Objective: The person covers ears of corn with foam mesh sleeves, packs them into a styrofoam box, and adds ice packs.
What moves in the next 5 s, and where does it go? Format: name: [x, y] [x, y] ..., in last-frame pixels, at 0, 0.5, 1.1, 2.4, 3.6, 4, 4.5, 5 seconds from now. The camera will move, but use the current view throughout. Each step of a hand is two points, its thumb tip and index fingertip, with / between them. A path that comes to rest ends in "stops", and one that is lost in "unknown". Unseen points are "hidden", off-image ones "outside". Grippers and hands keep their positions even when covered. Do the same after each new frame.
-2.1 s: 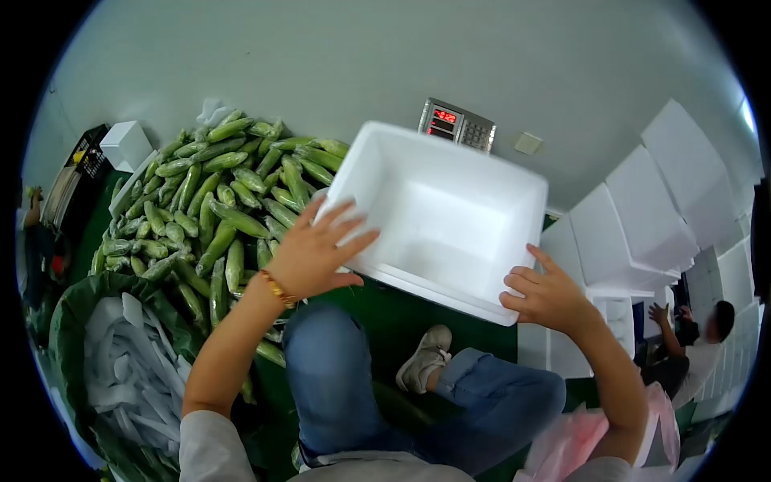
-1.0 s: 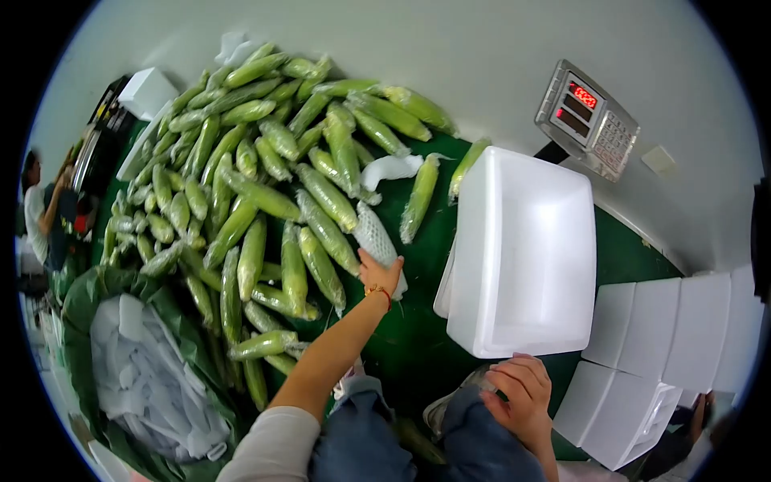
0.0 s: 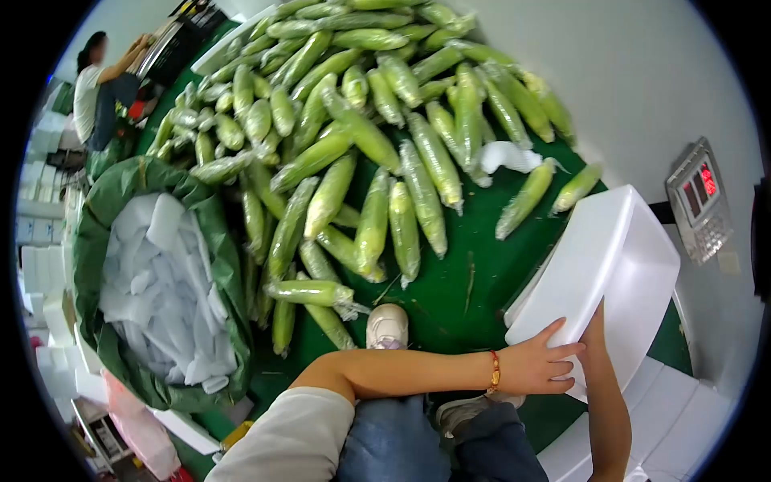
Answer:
plastic-wrapped ear of corn: [372, 223] [372, 223] [372, 223] [384, 319] hidden hidden hidden hidden
white foam mesh sleeve: hidden hidden [406, 322] [379, 327] hidden hidden hidden hidden
left hand: [552, 383]/[570, 380] [296, 283]/[290, 266] [394, 325]/[393, 298] [367, 305]/[381, 294] [538, 380]/[556, 375] [420, 314]/[431, 293] [221, 224]/[209, 221] [244, 248]/[240, 241]
right hand: [589, 292]/[588, 282] [625, 316]/[632, 294] [390, 333]/[396, 286] [412, 312]/[403, 301] [614, 283]/[629, 282] [638, 281]/[643, 259] [362, 281]/[360, 275] [368, 287]/[366, 282]

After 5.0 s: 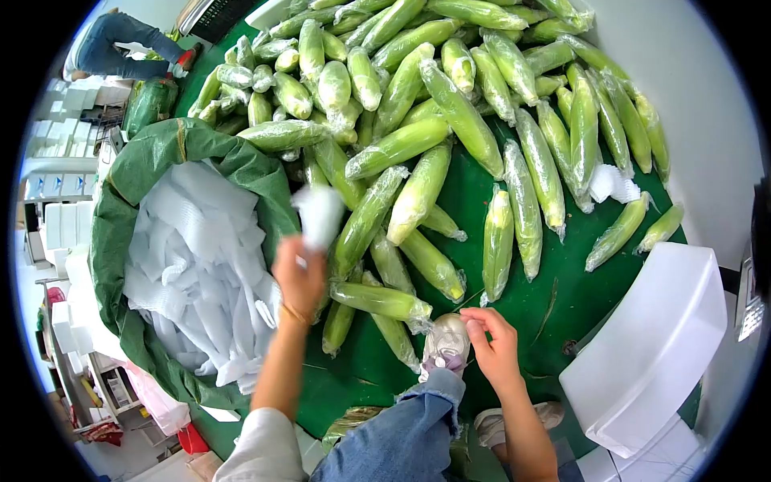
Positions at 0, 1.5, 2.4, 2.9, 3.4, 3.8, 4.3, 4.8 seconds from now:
plastic-wrapped ear of corn: [419, 193] [462, 232] [478, 324] [637, 407] hidden hidden hidden hidden
white foam mesh sleeve: [317, 217] [487, 304] [479, 321] [626, 428] hidden hidden hidden hidden
white foam mesh sleeve: hidden hidden hidden hidden hidden hidden [267, 234] [480, 390]
left hand: [314, 251]/[309, 243] [455, 287]/[468, 264] [459, 295]/[463, 289] [574, 432]/[630, 388] [505, 353]/[520, 336] [267, 258]/[270, 234] [255, 244]/[245, 226] [463, 329]/[456, 323]
right hand: [469, 322]/[465, 315] [492, 270]/[485, 247] [497, 307]/[490, 303] [626, 434]/[649, 392] [669, 345]/[688, 330] [691, 342]/[702, 332] [492, 379]/[494, 356] [464, 343]/[458, 318]

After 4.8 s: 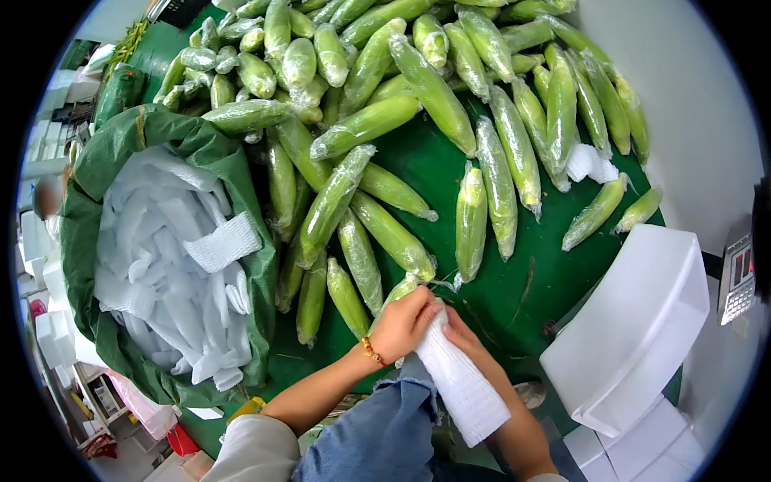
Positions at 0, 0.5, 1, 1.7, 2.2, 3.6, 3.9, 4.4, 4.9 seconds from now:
plastic-wrapped ear of corn: [471, 223] [471, 223] [457, 316] [453, 392] [685, 291] hidden hidden [666, 293] [699, 371]
white foam mesh sleeve: [460, 376] [486, 344] [453, 322] [451, 383] [683, 289] hidden hidden [665, 291] [698, 371]
white foam mesh sleeve: [223, 243] [223, 243] [223, 243] [223, 243] [223, 243] [460, 315] [409, 326] [390, 311] [448, 339]
left hand: [438, 313]/[430, 307] [459, 323]/[461, 313] [433, 308]/[451, 280] [514, 329]/[519, 348] [584, 413]/[607, 414] [457, 289]/[459, 254] [432, 302]/[439, 286] [445, 296]/[444, 293] [461, 335]/[459, 331]
right hand: [440, 328]/[433, 302] [479, 305]/[476, 304] [477, 304]/[473, 291] [524, 431]/[586, 381] [681, 310]/[708, 305] [469, 278]/[472, 233] [462, 320]/[477, 287] [662, 300]/[685, 284] [716, 401]/[728, 360]

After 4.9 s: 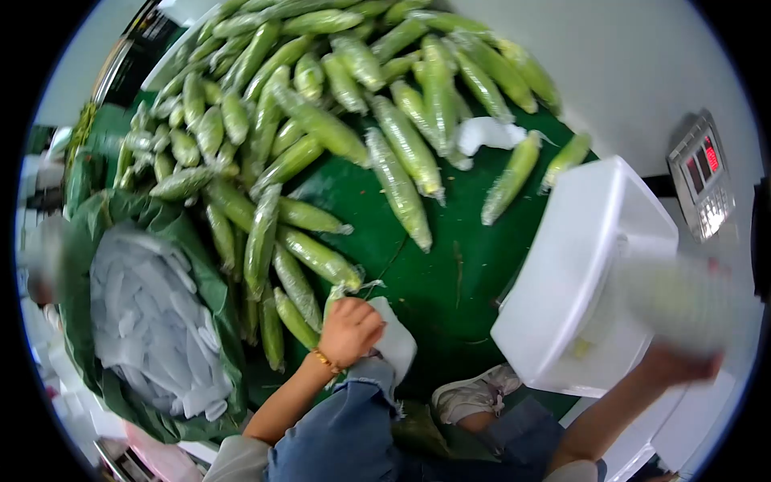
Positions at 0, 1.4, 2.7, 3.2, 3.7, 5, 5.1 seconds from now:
plastic-wrapped ear of corn: [675, 301] [444, 266] stops
white foam mesh sleeve: [675, 301] [444, 266] stops
plastic-wrapped ear of corn: [319, 258] [309, 247] [632, 358] [620, 211] hidden hidden hidden
white foam mesh sleeve: [393, 337] [353, 283] [624, 361] [626, 212] hidden hidden hidden
white foam mesh sleeve: hidden hidden hidden hidden hidden [406, 250] [408, 218]
left hand: [382, 328]/[377, 324] [319, 282]/[307, 248] [478, 403]/[514, 350] [536, 377]/[557, 372] [261, 283]/[249, 268] [373, 251]/[374, 239] [382, 220]/[378, 198]
right hand: [707, 329]/[709, 276] [352, 281]/[351, 258] [615, 363]/[626, 308] [610, 221]/[630, 202] [615, 259]/[632, 232] [411, 246]/[415, 234] [403, 226]/[410, 209]

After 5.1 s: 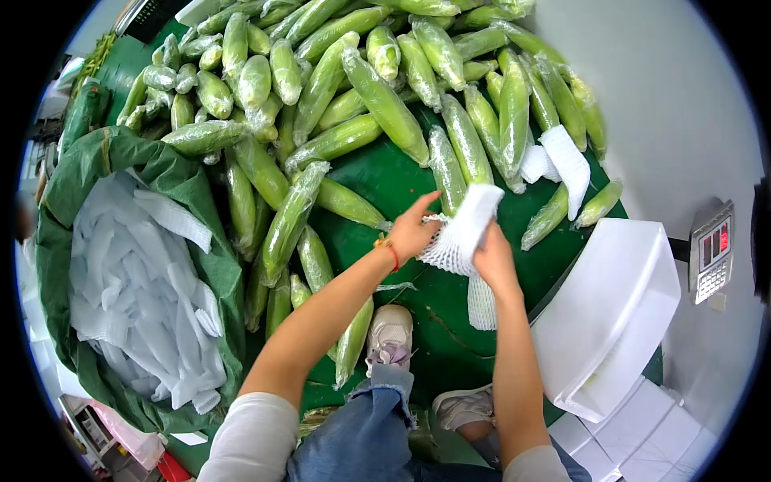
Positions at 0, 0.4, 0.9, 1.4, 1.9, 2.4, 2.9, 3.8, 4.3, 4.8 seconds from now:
plastic-wrapped ear of corn: [447, 171] [410, 270] [388, 308] [634, 340] hidden hidden hidden hidden hidden hidden
white foam mesh sleeve: [464, 231] [433, 354] [395, 296] [634, 341] hidden hidden hidden hidden hidden hidden
plastic-wrapped ear of corn: [316, 263] [316, 263] [316, 263] [316, 263] [316, 263] [397, 223] [445, 248] [445, 248] [445, 248] [439, 272]
white foam mesh sleeve: [172, 217] [172, 217] [172, 217] [172, 217] [172, 217] [172, 217] [188, 229] [430, 395] [453, 277] [437, 306]
plastic-wrapped ear of corn: [277, 307] [277, 307] [277, 307] [277, 307] [279, 303] [336, 248] [394, 227] stops
plastic-wrapped ear of corn: [301, 295] [301, 295] [301, 295] [301, 295] [301, 295] [358, 283] [406, 257] stops
left hand: [437, 227]/[435, 203] [392, 298]/[413, 281] [400, 238]/[416, 236] [531, 423]/[577, 396] [299, 321]/[275, 308] [343, 284]/[325, 251] [195, 253]/[198, 226] [408, 314]/[400, 312] [430, 261]/[437, 240] [414, 277]/[423, 267]
right hand: [460, 239]/[465, 222] [432, 297]/[429, 277] [433, 248]/[431, 237] [647, 337]/[651, 320] [541, 367]/[552, 341] [384, 241]/[401, 231] [442, 283]/[442, 269] [416, 330]/[411, 324] [449, 283]/[455, 265] [450, 279]/[444, 267]

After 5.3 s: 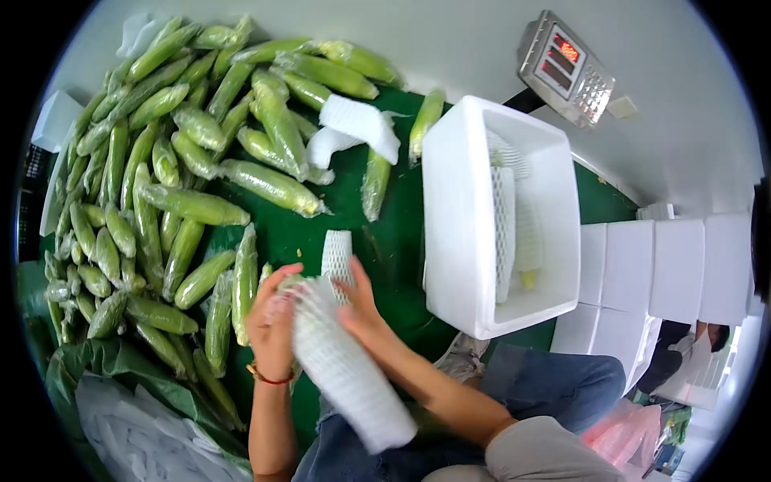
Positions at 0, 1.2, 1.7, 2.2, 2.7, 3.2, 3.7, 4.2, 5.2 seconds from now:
white foam mesh sleeve: hidden [186, 442] [349, 400] [344, 387] [253, 335] [280, 366] [217, 398] [278, 411] [314, 433]
plastic-wrapped ear of corn: [245, 283] [245, 283] [245, 283] [245, 283] [244, 270] [246, 308] [232, 335] [236, 350] [236, 350]
plastic-wrapped ear of corn: [257, 312] [257, 312] [257, 312] [257, 312] [257, 312] [257, 312] [257, 312] [257, 312] [231, 358]
left hand: [298, 303]/[298, 272] [157, 434]/[141, 425] [309, 365]/[301, 357] [306, 390]/[307, 370] [237, 325]/[243, 314] [238, 344]/[240, 336] [212, 372]/[201, 357] [266, 381]/[255, 369] [258, 410]/[257, 384]
right hand: [335, 313]/[335, 286] [337, 426]/[323, 416] [314, 359]/[301, 352] [305, 340]/[296, 349] [253, 319]/[240, 297] [264, 335]/[254, 322] [227, 379]/[213, 363] [276, 378]/[267, 365] [274, 398]/[261, 379]

